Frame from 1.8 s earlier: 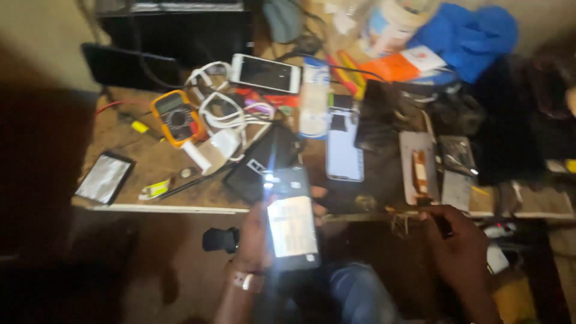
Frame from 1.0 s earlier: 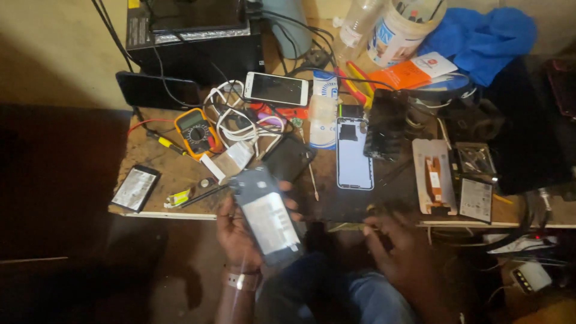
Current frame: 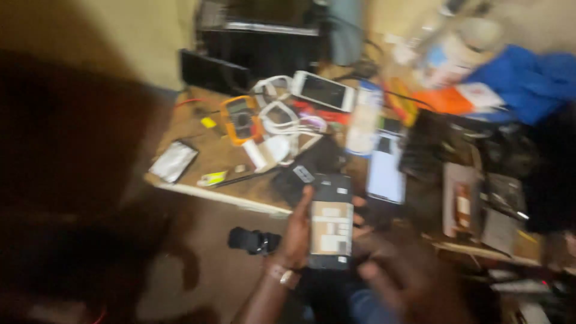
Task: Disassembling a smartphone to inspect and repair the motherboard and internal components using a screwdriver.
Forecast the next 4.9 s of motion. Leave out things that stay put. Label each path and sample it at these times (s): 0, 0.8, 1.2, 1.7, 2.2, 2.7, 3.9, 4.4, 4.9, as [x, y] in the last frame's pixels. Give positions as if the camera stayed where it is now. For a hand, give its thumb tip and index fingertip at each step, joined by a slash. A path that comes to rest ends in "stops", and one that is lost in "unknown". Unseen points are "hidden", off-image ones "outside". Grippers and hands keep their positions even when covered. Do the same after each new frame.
black smartphone with exposed battery: [331, 222] [333, 227] [333, 229] [233, 184] [259, 187] [300, 188] [300, 179] [291, 178] [295, 179]
yellow and black screwdriver: [209, 122] [274, 105] [324, 92] [333, 201] [341, 198] [423, 223] [372, 242] [345, 225] [348, 221]
black phone back cover with SIM tray: [304, 171] [304, 171] [304, 171] [311, 170] [321, 182] [328, 176] stops
left hand: [308, 191]/[360, 205] [329, 201]/[352, 206] [319, 194]/[363, 214] [201, 179]/[240, 154] [226, 173]/[268, 153] [270, 179]/[320, 165] [276, 177]/[317, 157] [268, 178]/[303, 152] [271, 180]/[308, 156]
right hand: [373, 264]/[366, 237] [218, 128]/[202, 115] [323, 102]/[326, 96] [343, 211]/[319, 185] [350, 205]/[331, 186] [408, 222]/[391, 207] [384, 260]/[371, 239] [351, 241]/[341, 219] [352, 231]/[341, 215]

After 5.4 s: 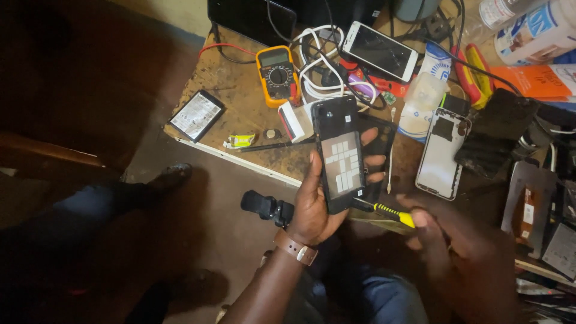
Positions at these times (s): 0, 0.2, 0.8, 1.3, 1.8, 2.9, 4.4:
black smartphone with exposed battery: [339, 155] [339, 155] [340, 156] [350, 161] [345, 159] stops
yellow and black screwdriver: [408, 219] [411, 218] [406, 213] [416, 225] [414, 227] [422, 196] [422, 190]
left hand: [313, 153]/[361, 130] [313, 153]/[358, 129] [314, 153]/[367, 135] [326, 157]/[378, 147] [319, 158]/[367, 138] [306, 153]/[367, 145] [314, 151]/[371, 145]
right hand: [416, 219]/[405, 203] [412, 231]/[408, 210] [417, 216]/[404, 196] [416, 239]/[408, 216] [407, 229]/[406, 214] [419, 204]/[420, 186] [419, 197]/[420, 181]

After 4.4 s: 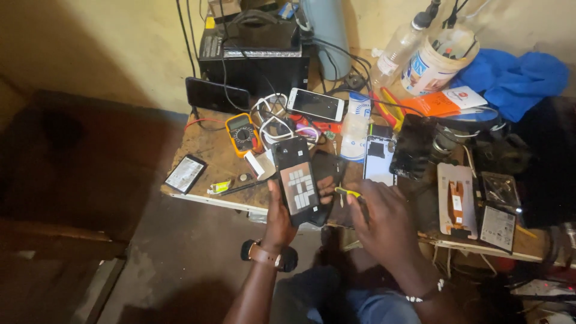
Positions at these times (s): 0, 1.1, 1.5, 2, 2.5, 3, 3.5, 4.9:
yellow and black screwdriver: [352, 193] [344, 232] [337, 227] [337, 228] [334, 227] [324, 214] [330, 213] [329, 212]
left hand: [271, 180]/[317, 169] [273, 184]/[309, 161] [278, 184]/[318, 162] [279, 185]/[320, 165] [279, 184]/[319, 164] [284, 187]/[323, 167] [282, 183]/[313, 166] [283, 183]/[314, 167]
right hand: [351, 199]/[349, 187] [343, 240]/[344, 222] [335, 235]/[334, 217] [333, 235]/[330, 220] [334, 234]/[327, 218] [330, 220]/[314, 198] [324, 229]/[312, 207] [334, 207]/[327, 199]

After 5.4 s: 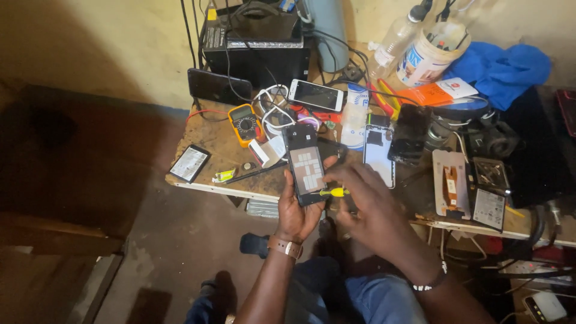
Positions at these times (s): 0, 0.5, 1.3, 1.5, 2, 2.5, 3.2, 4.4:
yellow and black screwdriver: [337, 192] [333, 192] [357, 180] [352, 183] [344, 194] [331, 203] stops
left hand: [287, 169]/[315, 152] [287, 169]/[316, 153] [260, 168]/[307, 157] [270, 167]/[315, 162] [262, 166]/[318, 159] [259, 167]/[318, 155] [260, 167]/[317, 154] [279, 170]/[311, 152]
right hand: [338, 203]/[323, 175] [332, 196]/[326, 181] [354, 182]/[357, 157] [348, 185]/[351, 164] [342, 199]/[340, 170] [330, 209]/[324, 181] [328, 211]/[319, 186] [334, 215]/[318, 180]

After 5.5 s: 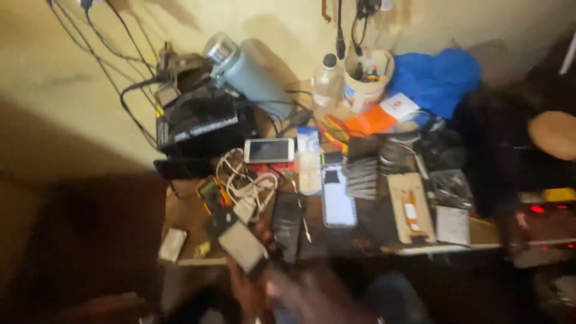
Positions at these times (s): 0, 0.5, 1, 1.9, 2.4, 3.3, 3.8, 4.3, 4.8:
black smartphone with exposed battery: [239, 242] [301, 231] [323, 227] [305, 235] [303, 234] [271, 244] [263, 240] [271, 245] [302, 242]
yellow and black screwdriver: hidden [364, 274] [376, 262] [340, 285] [342, 282] [342, 258] [303, 235] [316, 284] [333, 293]
left hand: [226, 259]/[250, 230] [281, 237]/[312, 215] [302, 233]/[336, 212] [285, 241]/[321, 224] [282, 239]/[322, 226] [267, 251]/[287, 231] [272, 267]/[283, 230] [248, 252]/[280, 226] [280, 250]/[319, 228]
right hand: [274, 285]/[263, 267] [367, 261]/[361, 249] [370, 268]/[361, 248] [344, 289]/[335, 272] [345, 293]/[332, 274] [339, 262]/[338, 241] [299, 237]/[294, 223] [315, 285]/[311, 260] [330, 296]/[326, 270]

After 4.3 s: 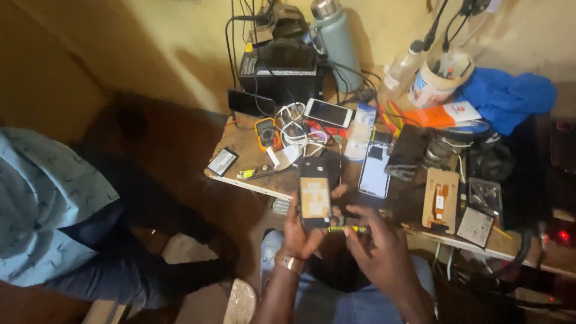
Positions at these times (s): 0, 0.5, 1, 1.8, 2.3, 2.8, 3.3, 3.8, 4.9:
black smartphone with exposed battery: [314, 193] [344, 194] [342, 196] [339, 198] [338, 200] [342, 197] stops
yellow and black screwdriver: [349, 229] [365, 235] [344, 235] [353, 238] stops
left hand: [294, 193]/[325, 180] [324, 195]/[363, 186] [323, 195]/[355, 188] [322, 200]/[356, 198] [322, 199]/[357, 196] [325, 197]/[359, 193] stops
right hand: [348, 229]/[350, 209] [362, 238]/[364, 216] [351, 241]/[343, 226] [351, 252]/[344, 231] [344, 245]/[345, 228] [359, 237]/[351, 222] [358, 246]/[349, 225] [356, 238]/[354, 226] [351, 239]/[350, 226]

